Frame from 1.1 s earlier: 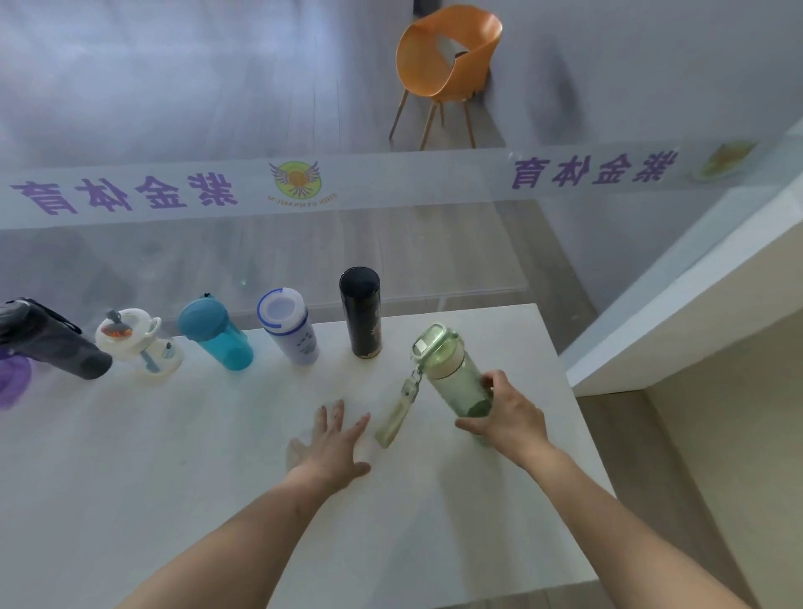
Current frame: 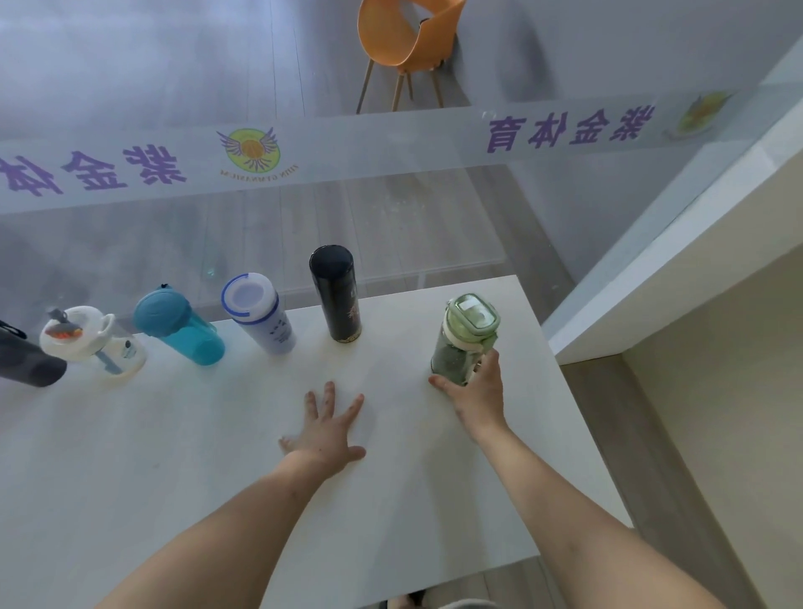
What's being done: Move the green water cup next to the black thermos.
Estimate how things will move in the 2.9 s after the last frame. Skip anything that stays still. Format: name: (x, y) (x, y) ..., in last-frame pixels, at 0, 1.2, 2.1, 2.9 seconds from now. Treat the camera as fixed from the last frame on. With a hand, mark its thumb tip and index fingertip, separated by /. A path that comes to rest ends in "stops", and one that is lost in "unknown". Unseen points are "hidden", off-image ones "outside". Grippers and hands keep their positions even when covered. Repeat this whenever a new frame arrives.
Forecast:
green water bottle with strap: (462, 342) (437, 296) (427, 279) (425, 278)
right hand: (432, 377)/(470, 352) (414, 336)/(442, 314) (404, 319)/(434, 300) (402, 321)/(430, 301)

